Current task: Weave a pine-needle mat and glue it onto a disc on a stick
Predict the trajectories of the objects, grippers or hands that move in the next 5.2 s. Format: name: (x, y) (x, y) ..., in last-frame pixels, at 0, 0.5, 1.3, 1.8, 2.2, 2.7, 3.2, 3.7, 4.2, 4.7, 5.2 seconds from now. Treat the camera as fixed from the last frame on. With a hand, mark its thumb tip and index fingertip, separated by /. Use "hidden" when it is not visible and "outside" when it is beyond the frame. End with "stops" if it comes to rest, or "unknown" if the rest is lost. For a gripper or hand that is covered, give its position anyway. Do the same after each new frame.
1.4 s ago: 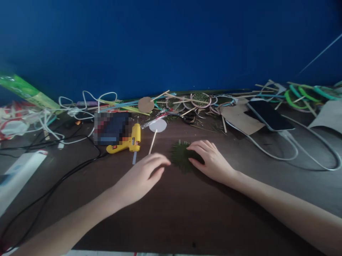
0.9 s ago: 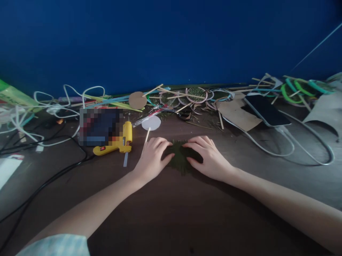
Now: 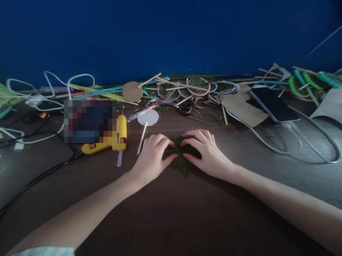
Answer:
left hand: (174, 154)/(173, 149) (173, 154)/(171, 145) (175, 154)/(173, 146) (174, 153)/(173, 142) (174, 153)/(173, 142) stops

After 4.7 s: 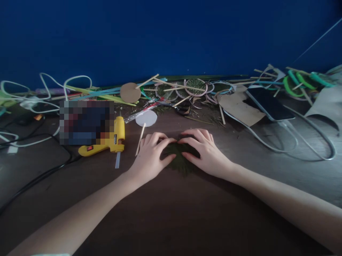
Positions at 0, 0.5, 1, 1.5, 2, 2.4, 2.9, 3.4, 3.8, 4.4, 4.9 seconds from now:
right hand: (185, 152)/(179, 145) (185, 152)/(178, 144) (185, 151)/(177, 145) (186, 149)/(181, 144) (186, 150)/(180, 145) (189, 147)/(185, 143) (188, 148)/(182, 144) (187, 148)/(184, 142) (187, 148)/(183, 143) (187, 148)/(183, 142) (189, 146)/(186, 141)

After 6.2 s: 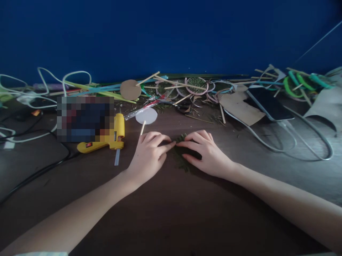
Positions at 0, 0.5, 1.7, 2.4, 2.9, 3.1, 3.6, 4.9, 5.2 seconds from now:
left hand: (163, 148)/(178, 144) (161, 147)/(175, 143) (158, 147)/(175, 144) (161, 147)/(177, 146) (166, 147)/(174, 145) (173, 151)/(174, 148) (168, 147)/(174, 148) (169, 148)/(174, 147) (172, 150)/(174, 147)
right hand: (184, 153)/(177, 147) (185, 153)/(178, 145) (185, 153)/(178, 147) (185, 153)/(181, 150) (184, 152)/(181, 149) (185, 153)/(180, 148) (184, 153)/(177, 149) (185, 152)/(180, 148) (192, 148)/(184, 149)

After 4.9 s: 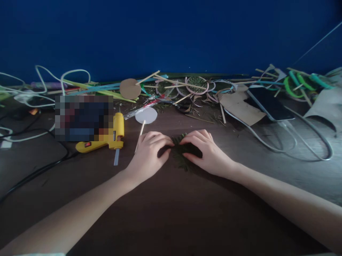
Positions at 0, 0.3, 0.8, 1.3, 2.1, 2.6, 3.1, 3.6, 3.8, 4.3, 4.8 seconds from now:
left hand: (169, 148)/(174, 147) (172, 150)/(174, 147) (173, 155)/(177, 157) (162, 148)/(173, 151) (172, 152)/(171, 147) (175, 154)/(174, 143) (173, 152)/(179, 144) (169, 150)/(178, 145) (169, 150)/(178, 144) (167, 148)/(177, 145) (166, 148)/(177, 145)
right hand: (185, 152)/(181, 147) (193, 148)/(184, 148) (203, 144)/(191, 139) (197, 142)/(191, 142) (191, 148)/(186, 146) (188, 150)/(185, 145) (189, 152)/(182, 149) (189, 152)/(180, 149) (189, 152)/(179, 147) (191, 152)/(176, 149) (189, 152)/(179, 148)

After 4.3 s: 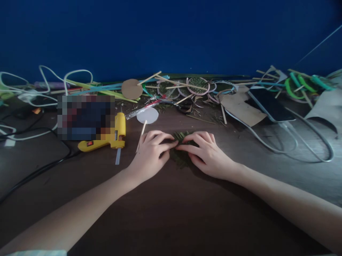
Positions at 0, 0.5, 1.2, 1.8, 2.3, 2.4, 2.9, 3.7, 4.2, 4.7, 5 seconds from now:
left hand: (168, 148)/(178, 145) (167, 148)/(178, 144) (167, 147)/(178, 143) (165, 148)/(178, 142) (165, 147)/(178, 141) (167, 148)/(178, 143) (169, 147)/(173, 146) (172, 149)/(174, 144) (165, 150)/(177, 150) (176, 157)/(185, 150) (177, 158)/(187, 149)
right hand: (192, 152)/(177, 149) (190, 152)/(180, 148) (190, 153)/(180, 146) (190, 152)/(179, 147) (190, 152)/(179, 146) (190, 152)/(179, 147) (189, 152)/(182, 147) (194, 148)/(188, 149) (195, 143)/(189, 142) (191, 146)/(191, 140) (192, 145)/(191, 140)

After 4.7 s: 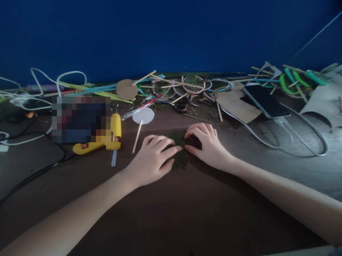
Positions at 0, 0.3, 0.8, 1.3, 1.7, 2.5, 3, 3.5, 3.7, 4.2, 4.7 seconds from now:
left hand: (172, 157)/(182, 149) (173, 158)/(183, 148) (173, 158)/(182, 149) (174, 160)/(179, 151) (174, 160)/(180, 152) (174, 159)/(180, 150) (171, 154)/(174, 149) (169, 150)/(174, 138) (169, 150)/(176, 140) stops
right hand: (187, 145)/(187, 139) (188, 144)/(187, 139) (188, 144)/(187, 139) (189, 141)/(186, 139) (186, 142)/(187, 137) (186, 143)/(186, 137) (189, 138)/(186, 137) (186, 143)/(177, 135) stops

